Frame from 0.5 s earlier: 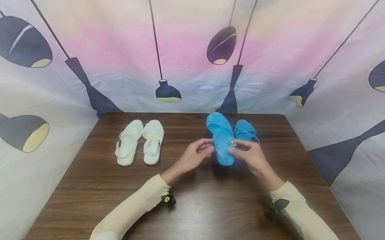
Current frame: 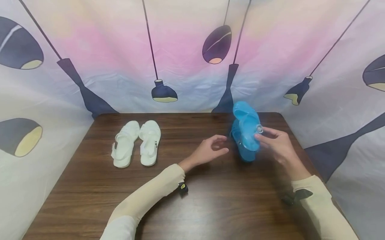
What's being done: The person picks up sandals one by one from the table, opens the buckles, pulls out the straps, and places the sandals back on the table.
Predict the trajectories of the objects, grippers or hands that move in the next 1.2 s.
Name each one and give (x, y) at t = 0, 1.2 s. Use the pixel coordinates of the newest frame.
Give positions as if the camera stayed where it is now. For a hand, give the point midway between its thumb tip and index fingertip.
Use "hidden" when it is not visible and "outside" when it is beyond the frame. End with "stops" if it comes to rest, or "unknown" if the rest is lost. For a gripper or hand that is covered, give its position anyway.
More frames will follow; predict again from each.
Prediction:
blue sandal: (248, 127) (266, 135)
left hand: (222, 144) (236, 147)
right hand: (254, 131) (272, 140)

